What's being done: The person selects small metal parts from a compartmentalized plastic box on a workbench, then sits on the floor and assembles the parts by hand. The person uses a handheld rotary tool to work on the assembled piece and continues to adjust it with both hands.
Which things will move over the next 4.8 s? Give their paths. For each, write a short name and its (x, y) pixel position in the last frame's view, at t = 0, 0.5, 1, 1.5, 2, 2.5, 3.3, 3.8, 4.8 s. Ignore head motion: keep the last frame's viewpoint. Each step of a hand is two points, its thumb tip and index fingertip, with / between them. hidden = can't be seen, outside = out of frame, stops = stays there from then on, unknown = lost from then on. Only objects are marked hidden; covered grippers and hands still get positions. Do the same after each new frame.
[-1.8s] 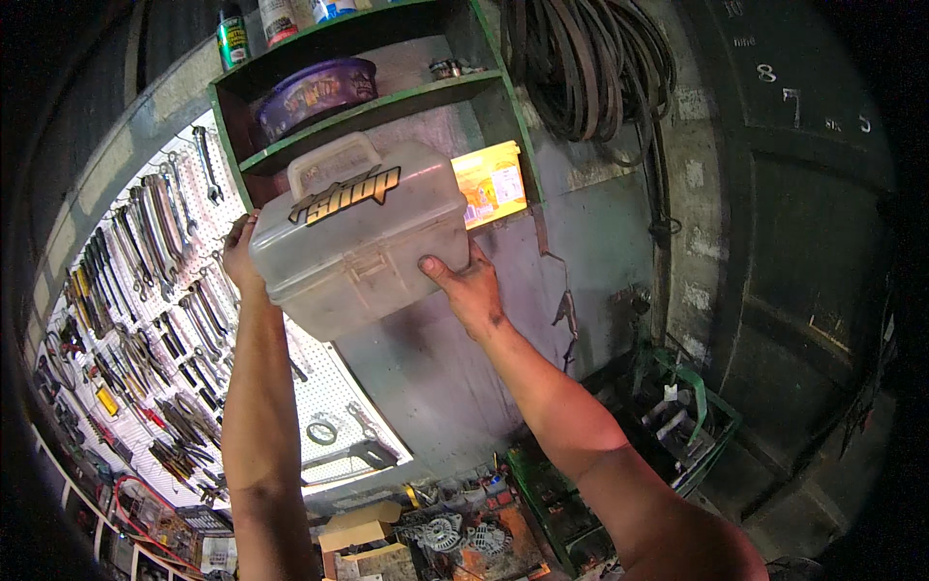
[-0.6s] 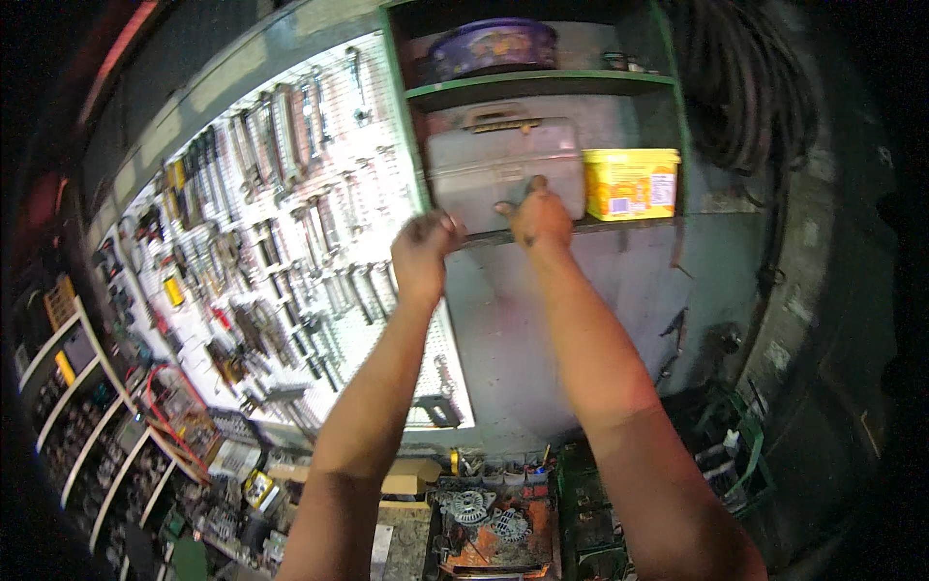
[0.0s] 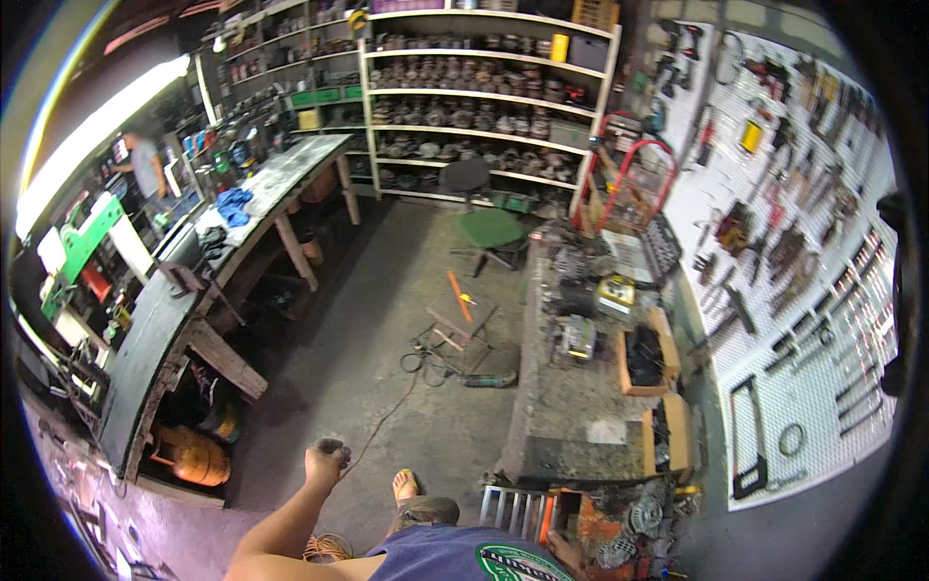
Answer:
stubby black screwdriver: (330, 446) (329, 404) (273, 336) (294, 230) (360, 164) (435, 152) hidden hidden hidden
left hand: (342, 452)/(342, 446) (338, 405)/(339, 404) (281, 330)/(281, 331) (304, 225)/(305, 227) (369, 165)/(368, 165) (434, 155)/(436, 156) (457, 200)/(461, 203) (485, 216)/(486, 219) (529, 214)/(532, 211)
right hand: (544, 533)/(546, 542) (458, 407)/(466, 410) (391, 314)/(398, 315) (344, 231)/(347, 234) (380, 168)/(377, 175) (435, 157)/(437, 164) (454, 201)/(455, 205) (481, 216)/(483, 216) (458, 229)/(459, 231)

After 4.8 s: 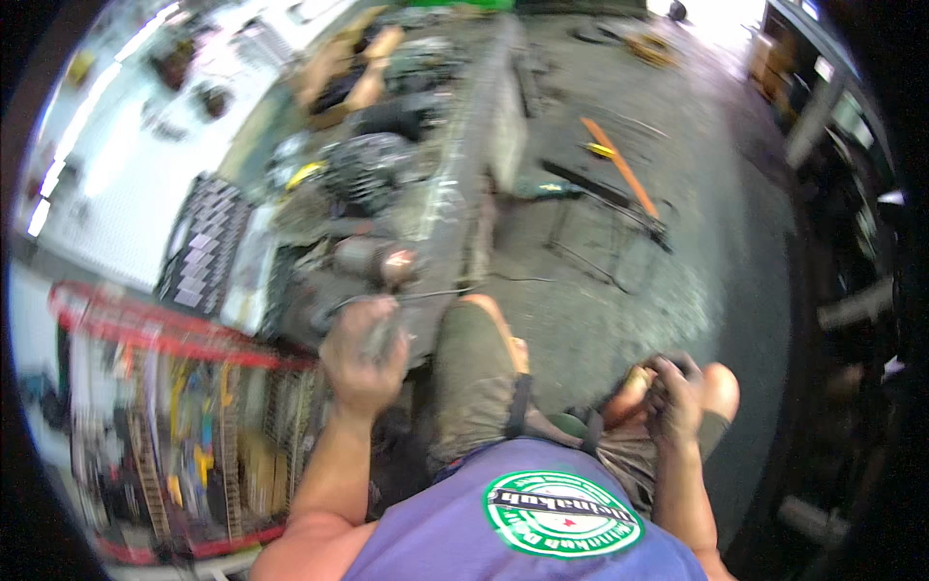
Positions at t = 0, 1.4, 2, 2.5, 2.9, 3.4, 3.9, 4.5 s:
corded handheld rotary tool: (380, 337) (571, 416) (574, 404) (579, 404) (581, 407) (584, 410) (584, 417) (585, 420)
small reddish cutting disc: hidden (621, 400) (611, 397) (609, 399) (611, 401) (612, 404) (613, 415) (614, 418)
stubby black screwdriver: hidden (645, 415) (629, 422) (627, 425) (627, 430) (634, 433) (638, 422) (638, 420)
left hand: (401, 330)/(385, 304) (567, 435)/(580, 397) (591, 412)/(594, 397) (598, 408)/(601, 399) (600, 411)/(604, 399) (603, 414)/(608, 403) (601, 423)/(608, 413) (603, 424)/(608, 415)
right hand: (661, 359)/(652, 362) (629, 403)/(627, 396) (616, 403)/(618, 397) (614, 403)/(615, 396) (609, 410)/(618, 400) (616, 419)/(619, 405) (617, 419)/(617, 413) (621, 421)/(624, 417)

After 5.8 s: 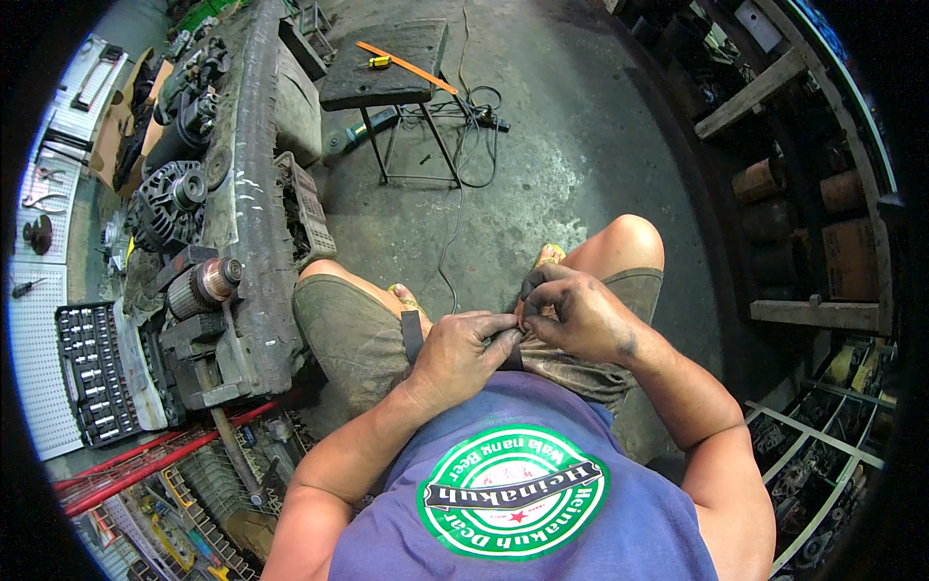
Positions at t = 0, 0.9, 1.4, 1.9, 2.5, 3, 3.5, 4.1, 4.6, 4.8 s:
small reddish cutting disc: (520, 320) (519, 320) (522, 323) (520, 323) (520, 324) (520, 333) stops
right hand: (524, 327)/(534, 317) (525, 328)/(533, 321) (528, 332)/(532, 322) (526, 335)/(532, 324) (524, 334)/(533, 323) (534, 324)/(534, 318) (559, 319)/(550, 302) (543, 333)/(534, 317) stops

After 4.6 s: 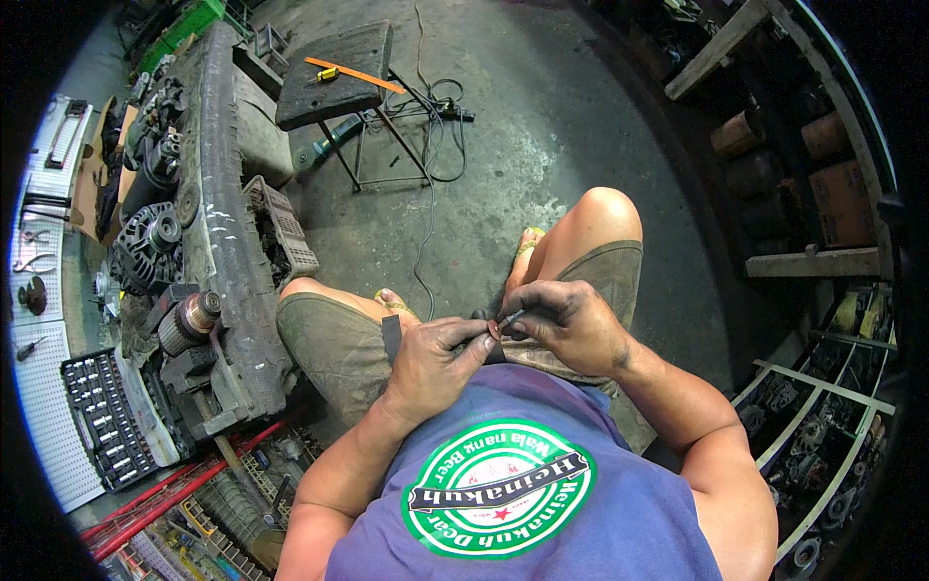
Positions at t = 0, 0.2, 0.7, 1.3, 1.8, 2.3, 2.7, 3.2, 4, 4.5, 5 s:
corded handheld rotary tool: (459, 347) (459, 349) (458, 349) (464, 348) (471, 344) (472, 345) (472, 344) (475, 344) (480, 339) stops
left hand: (491, 341)/(491, 329) (488, 341)/(491, 329) (489, 343)/(489, 331) (491, 344)/(491, 325) (496, 343)/(494, 324) (500, 344)/(495, 325) (503, 348)/(493, 318) (503, 346)/(495, 320) (508, 343)/(499, 315) stops

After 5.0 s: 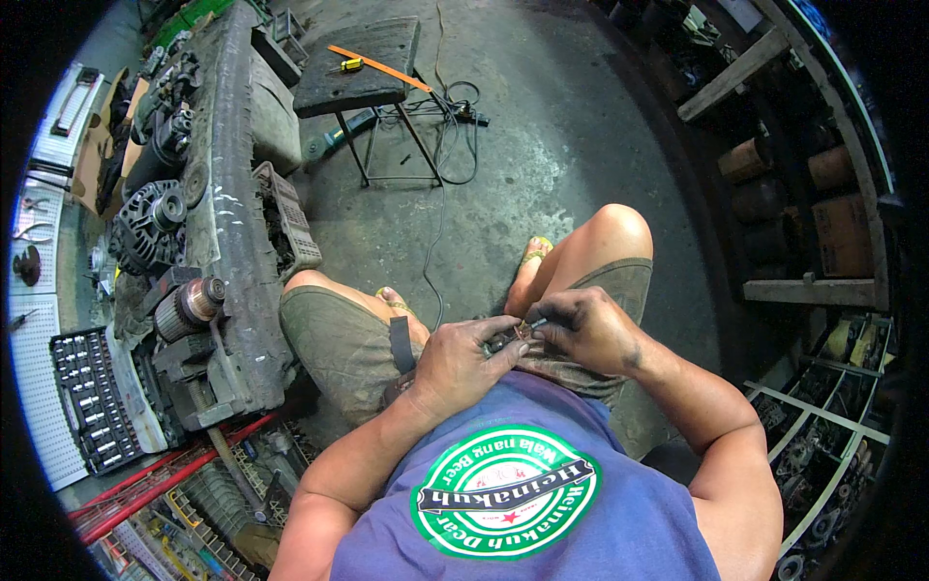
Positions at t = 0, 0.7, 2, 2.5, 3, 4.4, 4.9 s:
corded handheld rotary tool: (498, 341) (463, 329) (392, 326) (423, 355) (525, 364) stops
small reddish cutting disc: (523, 331) (488, 317) hidden (475, 280) (547, 352) stops
stubby black screwdriver: (541, 322) (558, 257) hidden (526, 229) (577, 347) (565, 345) (565, 343)
left hand: (524, 347)/(515, 321) (489, 335)/(484, 310) (398, 263)/(408, 275) (473, 292)/(474, 287) (535, 369)/(538, 353) stops
right hand: (538, 330)/(531, 322) (556, 271)/(547, 262) (472, 291)/(471, 296) (517, 245)/(509, 237) (575, 355)/(565, 342) (562, 352)/(553, 342) (561, 351)/(555, 341)

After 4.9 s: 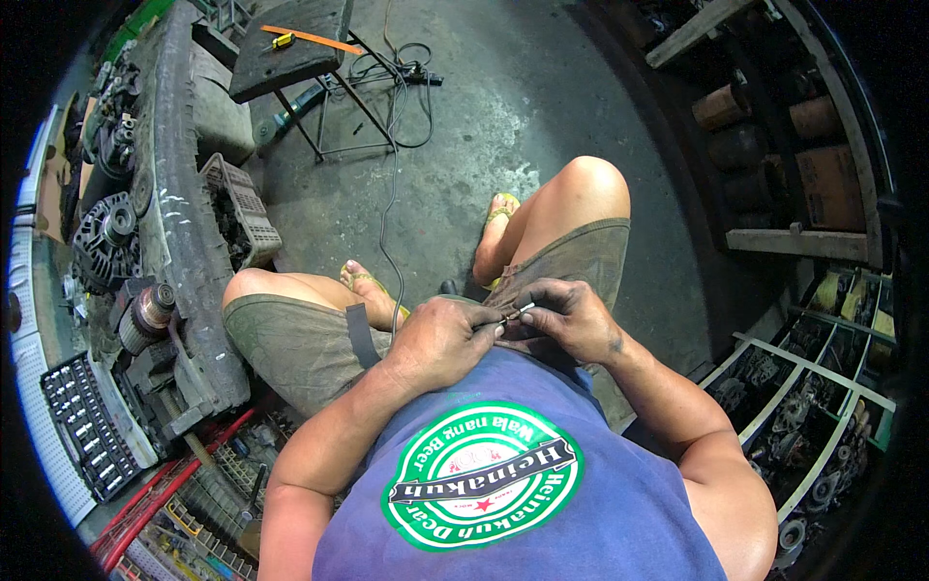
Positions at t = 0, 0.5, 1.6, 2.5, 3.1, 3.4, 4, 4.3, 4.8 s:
stubby black screwdriver: (530, 306) (520, 311) (525, 306) (526, 314) (519, 308) (519, 315) (515, 314) (523, 307) (508, 317)
right hand: (525, 315)/(518, 304) (523, 315)/(517, 306) (521, 313)/(509, 309) (522, 321)/(512, 316) (518, 309)/(508, 308) (521, 315)/(511, 314) (517, 309)/(507, 314) (519, 318)/(505, 311) (504, 301)/(503, 320)

